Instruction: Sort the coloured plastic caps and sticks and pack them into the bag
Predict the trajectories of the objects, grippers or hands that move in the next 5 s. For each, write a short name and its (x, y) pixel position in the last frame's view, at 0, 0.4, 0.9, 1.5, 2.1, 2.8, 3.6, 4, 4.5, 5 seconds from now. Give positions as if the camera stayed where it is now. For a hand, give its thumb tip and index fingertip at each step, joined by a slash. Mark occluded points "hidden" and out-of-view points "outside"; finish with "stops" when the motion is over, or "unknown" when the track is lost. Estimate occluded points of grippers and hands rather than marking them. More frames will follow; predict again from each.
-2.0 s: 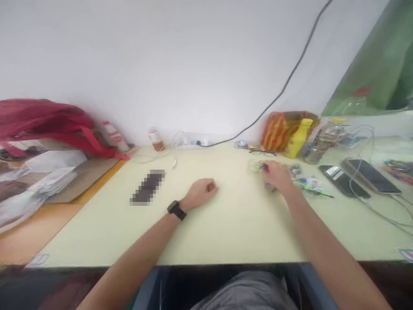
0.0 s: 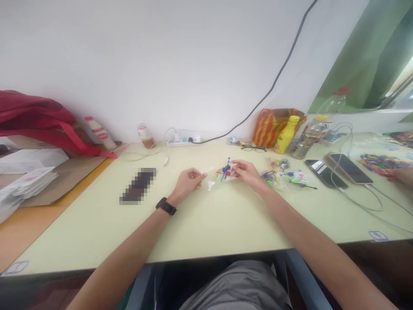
clear plastic bag: (219, 176) (225, 173) (245, 156) hidden hidden hidden hidden hidden hidden hidden
yellow plastic cap: hidden hidden (208, 171) (208, 171) hidden hidden (208, 177) (213, 163) (203, 165) (190, 168)
blue plastic cap: (225, 170) (217, 178) (214, 172) (214, 172) (214, 172) (214, 172) (214, 172) (214, 172) hidden hidden
red plastic cap: (233, 173) (223, 178) (218, 176) stops
white plastic cap: (211, 183) (217, 181) (223, 179) hidden hidden hidden hidden hidden hidden hidden
green plastic stick: hidden hidden (207, 181) (203, 175) (197, 170) (189, 164) (198, 171) stops
yellow plastic stick: hidden hidden hidden hidden hidden hidden (207, 178) (212, 161) (203, 163) (191, 166)
blue plastic stick: (226, 169) (218, 176) hidden hidden hidden hidden hidden (217, 174) hidden hidden
red plastic stick: hidden (227, 177) (216, 175) stops
left hand: (207, 175)/(201, 179) (207, 174)/(204, 178) (211, 182)/(212, 180) (205, 174)/(204, 175) (184, 164)/(183, 165) (192, 171)/(189, 168) (183, 170)/(183, 168) (184, 169)/(184, 167) (194, 172)/(192, 169) (192, 172)/(191, 169)
right hand: (231, 167)/(230, 164) (239, 161)/(239, 160) (263, 152)/(259, 150) (232, 171)/(228, 165) (206, 174)/(206, 177) (190, 172)/(192, 170) (213, 177)/(211, 177) (216, 167)/(216, 167) (191, 169)/(191, 166) (191, 170)/(191, 169)

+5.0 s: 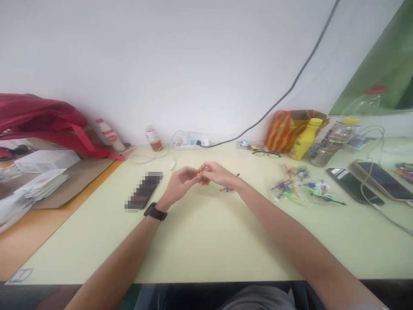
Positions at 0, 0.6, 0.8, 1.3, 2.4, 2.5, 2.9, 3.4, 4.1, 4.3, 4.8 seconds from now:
yellow plastic cap: (199, 174) (195, 195) (197, 190) (203, 177) stops
blue plastic cap: hidden hidden hidden (227, 183) (198, 185) (197, 187) (195, 179) stops
black plastic cap: (233, 181) (233, 181) (233, 181) (233, 181) (233, 181) (233, 181) (227, 174) (220, 165) (202, 178) (202, 177) (206, 187)
yellow plastic stick: (201, 172) (205, 179) (208, 177) (214, 181) stops
blue plastic stick: hidden hidden hidden (229, 182) (213, 171) (217, 176) stops
black plastic stick: (236, 179) (236, 179) (236, 179) (236, 179) (236, 179) (236, 179) (235, 179) (220, 166) (204, 179) (204, 178) (219, 167)
left hand: (201, 178)/(200, 175) (200, 189)/(198, 187) (200, 193)/(199, 194) (201, 183)/(203, 186) (199, 188)/(196, 189) (198, 189)/(194, 191) (196, 183)/(194, 176) (196, 180)/(197, 172) (205, 181)/(204, 181) (206, 182)/(203, 180) (208, 189)/(205, 191)
right hand: (200, 176)/(201, 175) (207, 185)/(207, 181) (212, 183)/(209, 184) (233, 182)/(226, 183) (215, 176)/(211, 174) (222, 177)/(219, 176) (235, 181)/(232, 179) (220, 170)/(219, 167) (206, 180)/(201, 178) (205, 182)/(202, 178) (219, 173)/(218, 173)

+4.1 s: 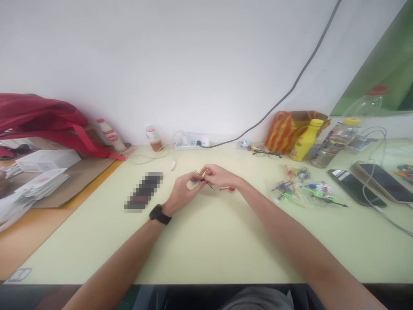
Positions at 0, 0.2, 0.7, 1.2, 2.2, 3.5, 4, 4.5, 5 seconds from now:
black plastic cap: (202, 178) (202, 178) (205, 187) (201, 181) hidden (200, 179) hidden hidden hidden
red plastic cap: (232, 189) (232, 189) (232, 189) (223, 185) (203, 174) hidden (191, 183) stops
black plastic stick: (204, 179) (204, 179) (219, 168) (212, 175) hidden (213, 179) stops
red plastic stick: (225, 189) (225, 189) (225, 189) (225, 189) (206, 174) (220, 183) stops
white plastic stick: (245, 192) (245, 192) (245, 192) hidden hidden (244, 189) (206, 173) (204, 181) (203, 184)
left hand: (205, 182)/(204, 182) (205, 183)/(203, 180) (208, 190)/(205, 192) (202, 184)/(205, 180) (204, 180)/(205, 174) (194, 181)/(194, 174) (204, 178)/(206, 173) (202, 181)/(204, 176) (200, 183)/(204, 180)
right hand: (206, 181)/(201, 179) (205, 182)/(202, 179) (219, 174)/(218, 173) (212, 179)/(211, 177) (202, 175)/(203, 173) (242, 191)/(244, 184) (204, 177)/(204, 169) (203, 180)/(201, 172) (198, 181)/(197, 174)

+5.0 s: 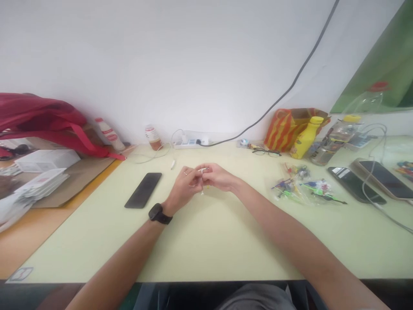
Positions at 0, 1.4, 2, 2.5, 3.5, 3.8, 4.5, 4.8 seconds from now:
blue plastic stick: (212, 178) (212, 178) (212, 178) (212, 178) (209, 176) (208, 177) (203, 180) (203, 179)
black plastic stick: (212, 178) (212, 178) (212, 178) (212, 178) (211, 182) (208, 182) (205, 181) (204, 181)
white plastic stick: (202, 183) (206, 175) (206, 179) (213, 166) hidden hidden hidden hidden
left hand: (199, 182)/(203, 179) (200, 178)/(203, 170) (202, 180)/(206, 173) (202, 185)/(201, 185) (200, 185)/(203, 177) (202, 185)/(204, 177) (196, 180)/(197, 168) (196, 180)/(198, 167)
right hand: (198, 180)/(196, 172) (206, 174)/(203, 165) (205, 177)/(203, 177) (213, 170)/(212, 169) (212, 180)/(208, 177) (209, 184)/(207, 185) (204, 184)/(203, 184) (206, 181)/(203, 182)

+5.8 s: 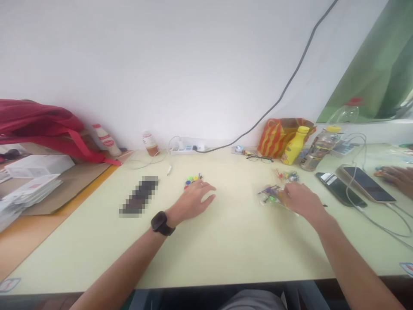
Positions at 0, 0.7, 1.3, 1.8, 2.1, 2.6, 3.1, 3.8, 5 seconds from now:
clear plastic bag: (270, 195) (243, 202) (241, 180) (235, 166) (234, 161) (255, 154) (247, 157) (234, 161) (227, 155)
black plastic stick with cap: hidden hidden hidden (236, 171) (235, 176) (234, 185) stops
blue plastic stick with cap: hidden hidden hidden (231, 175) (241, 189) stops
left hand: (214, 195)/(218, 191) (236, 202)/(231, 183) (228, 185)/(221, 177) unknown
right hand: (284, 191)/(285, 197) (252, 189)/(252, 193) (243, 166)/(252, 177) (239, 156)/(248, 164) (238, 156)/(246, 163) (266, 152)/(264, 150) (249, 158)/(249, 152) (233, 182)/(231, 185) (238, 159)/(237, 158)

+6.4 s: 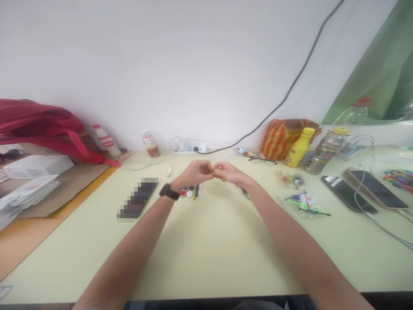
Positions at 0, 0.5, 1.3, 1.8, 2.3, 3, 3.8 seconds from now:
yellow plastic cap: (212, 170) (208, 184) hidden hidden (208, 183) stops
yellow plastic stick: (218, 174) (221, 183) (221, 183) (221, 183) (221, 183) (221, 183) hidden
red plastic cap: (237, 179) (239, 177) (217, 170) (216, 182) stops
red plastic stick: (234, 178) (235, 175) (218, 169) (224, 170) (226, 184) stops
black plastic stick with cap: (239, 192) (239, 192) (239, 192) (239, 192) (244, 189) (242, 175) (209, 172)
left hand: (215, 177)/(213, 176) (211, 189)/(210, 187) (222, 175)/(220, 175) (220, 185)/(216, 184) (213, 187)/(214, 185) (215, 182)/(216, 174) (214, 174)/(216, 172)
right hand: (215, 173)/(214, 174) (237, 180)/(236, 175) (219, 174)/(219, 172) (224, 177)/(222, 176) (243, 191)/(246, 185) (241, 180)/(244, 177) (216, 172)/(216, 171)

